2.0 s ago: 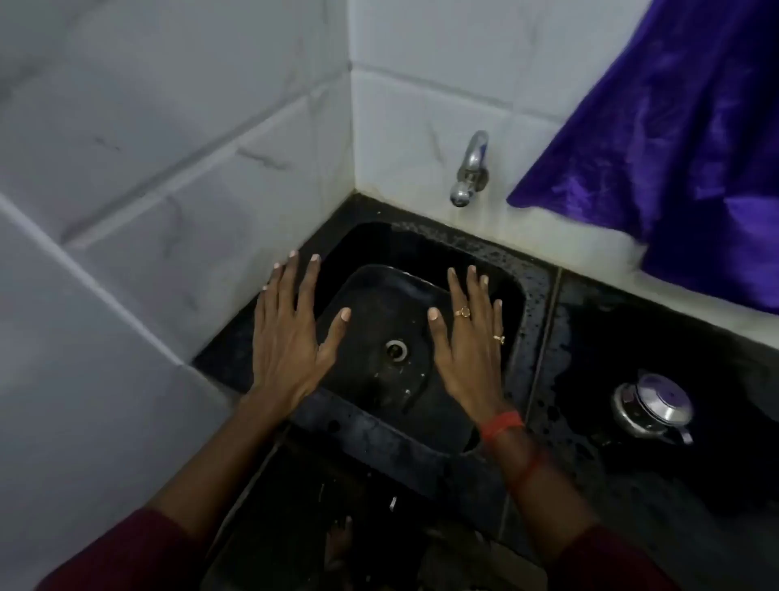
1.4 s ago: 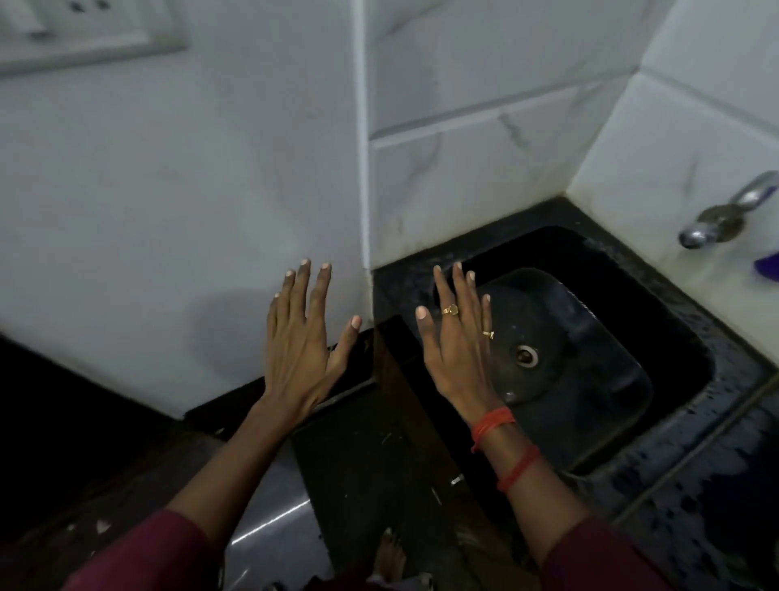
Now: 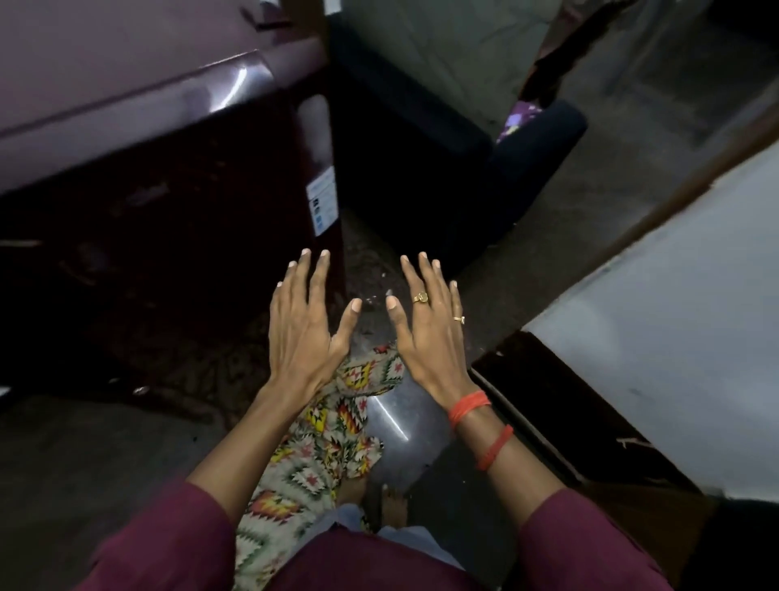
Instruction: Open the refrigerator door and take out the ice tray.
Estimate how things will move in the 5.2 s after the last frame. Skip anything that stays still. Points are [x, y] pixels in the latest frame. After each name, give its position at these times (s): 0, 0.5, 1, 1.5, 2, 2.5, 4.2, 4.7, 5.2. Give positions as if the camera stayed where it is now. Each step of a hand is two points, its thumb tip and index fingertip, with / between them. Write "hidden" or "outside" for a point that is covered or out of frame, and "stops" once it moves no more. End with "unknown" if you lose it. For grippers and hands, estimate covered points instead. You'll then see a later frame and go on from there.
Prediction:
maroon refrigerator door: [183, 232] [183, 232] [183, 232] [207, 246] [200, 257] [221, 275] [429, 284] [447, 275] [451, 270]
left hand: [355, 300]/[322, 254] [174, 396]/[108, 369] outside outside outside outside [507, 484]/[531, 416] [558, 472]/[577, 388] [562, 455]/[582, 374]
right hand: [393, 297]/[408, 258] [244, 358]/[246, 307] [11, 382]/[25, 350] outside outside [122, 472]/[152, 468] unknown

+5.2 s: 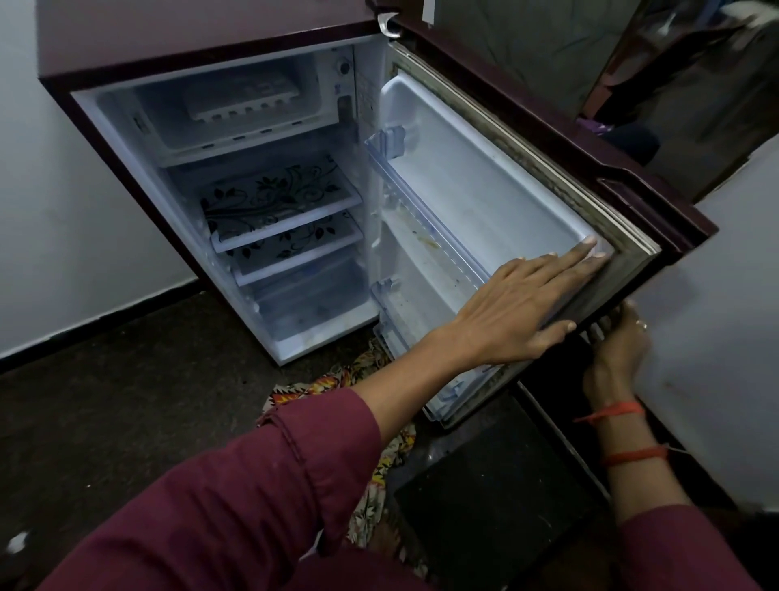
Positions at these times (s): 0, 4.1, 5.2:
maroon refrigerator door: [499, 225] [481, 222] [481, 222]
white plastic ice tray: [242, 95] [259, 117] [264, 162]
left hand: [565, 326]/[590, 255] [193, 127]/[191, 127] [190, 175]/[180, 159]
right hand: [620, 300]/[600, 292] [317, 111]/[318, 122] [331, 159]/[331, 159]

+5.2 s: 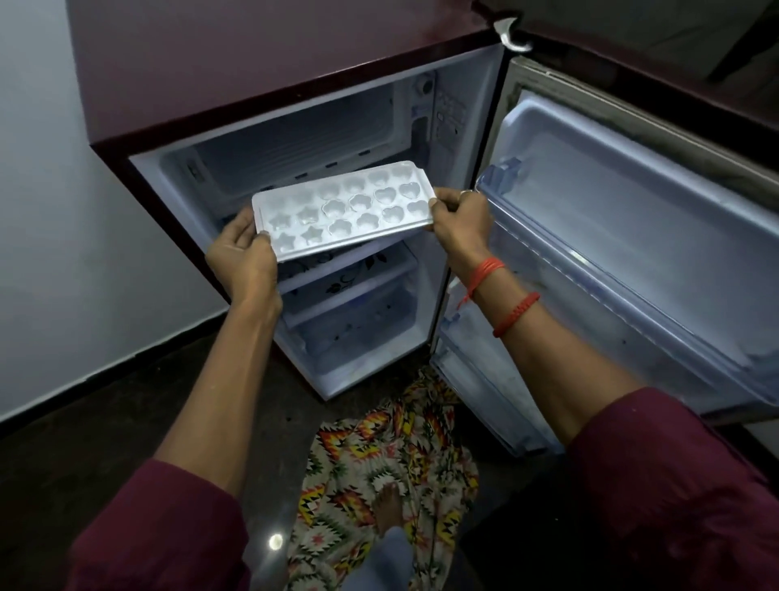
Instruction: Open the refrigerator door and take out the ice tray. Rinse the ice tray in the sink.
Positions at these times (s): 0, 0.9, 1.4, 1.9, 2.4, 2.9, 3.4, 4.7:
white plastic ice tray: [344, 211] [536, 428] outside outside outside outside outside outside
left hand: [266, 240]/[251, 219] [431, 421]/[416, 385] [675, 487]/[662, 441] outside outside outside outside outside
right hand: [431, 205]/[424, 202] [660, 469]/[654, 443] outside outside outside outside outside unknown

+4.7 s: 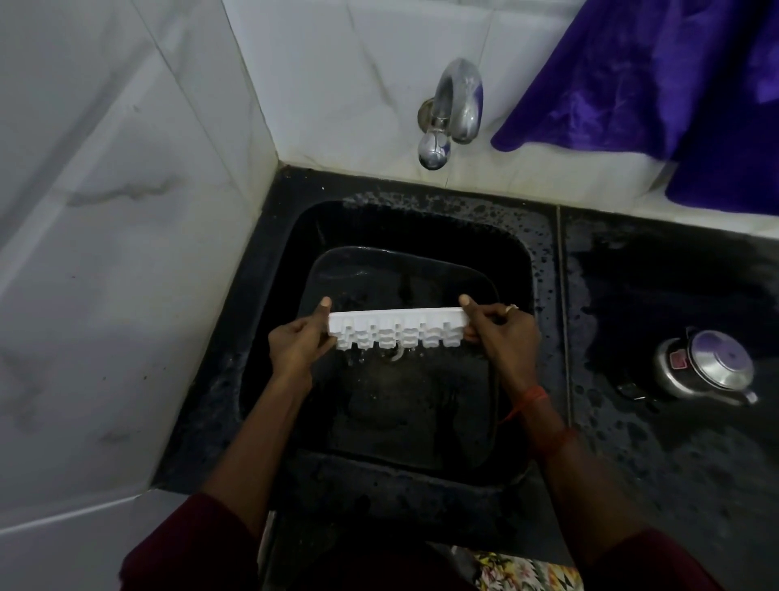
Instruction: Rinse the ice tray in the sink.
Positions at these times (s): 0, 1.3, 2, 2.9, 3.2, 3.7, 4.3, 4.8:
white plastic ice tray: [398, 328] [411, 281] [419, 284] [421, 282] [425, 280] [435, 272] [445, 269] [436, 273]
left hand: [327, 302]/[329, 323] [345, 288]/[343, 278] [354, 286]/[350, 277] [361, 282]/[358, 271] [365, 279]/[362, 269] [375, 274]/[373, 265] stops
right hand: [466, 297]/[467, 314] [437, 139]/[426, 151] [432, 139]/[435, 153] [431, 145]/[433, 160] [434, 201]/[423, 205] [381, 291]/[375, 258] [382, 276]/[375, 248] [474, 249]/[494, 228]

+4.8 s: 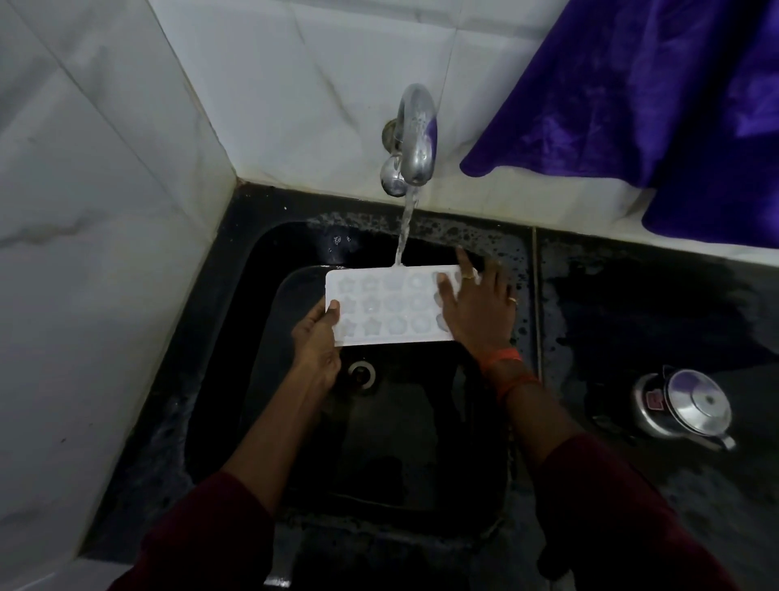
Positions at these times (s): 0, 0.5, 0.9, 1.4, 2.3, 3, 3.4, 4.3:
white plastic ice tray: [404, 305] [409, 318] [408, 322] [418, 329] [403, 332] [401, 318] [378, 309] [377, 327]
left hand: [340, 306]/[343, 297] [340, 275]/[372, 297] [355, 279]/[373, 282] [339, 286]/[369, 294] [334, 299]/[353, 304] [339, 270]/[347, 286] [304, 265]/[316, 286] [312, 313]/[313, 302]
right hand: [445, 279]/[466, 255] [459, 300]/[459, 279] [455, 370]/[435, 350] [374, 315]/[371, 279] [391, 290]/[388, 291] [430, 268]/[451, 296] [433, 281]/[429, 283] [427, 367]/[424, 352]

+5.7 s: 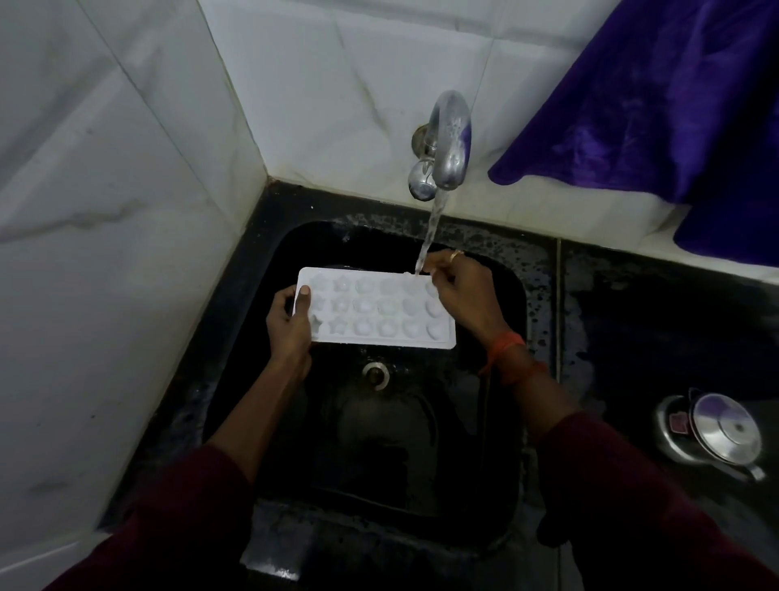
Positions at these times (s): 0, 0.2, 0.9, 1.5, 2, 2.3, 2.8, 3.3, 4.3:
white plastic ice tray: [375, 307] [388, 308] [392, 311] [389, 310] [384, 320] [379, 321] [383, 329] stops
left hand: [305, 288]/[307, 290] [318, 288]/[319, 291] [323, 291]/[324, 293] [318, 292]/[319, 293] [311, 301]/[312, 302] [305, 302]/[306, 302] [308, 308]/[309, 308] stops
right hand: [438, 274]/[422, 266] [441, 242]/[430, 241] [425, 171]/[417, 178] [442, 265]/[437, 266] [446, 319]/[446, 302] [443, 318]/[443, 306] [448, 329]/[444, 312] [449, 338]/[451, 328] [435, 355]/[451, 341]

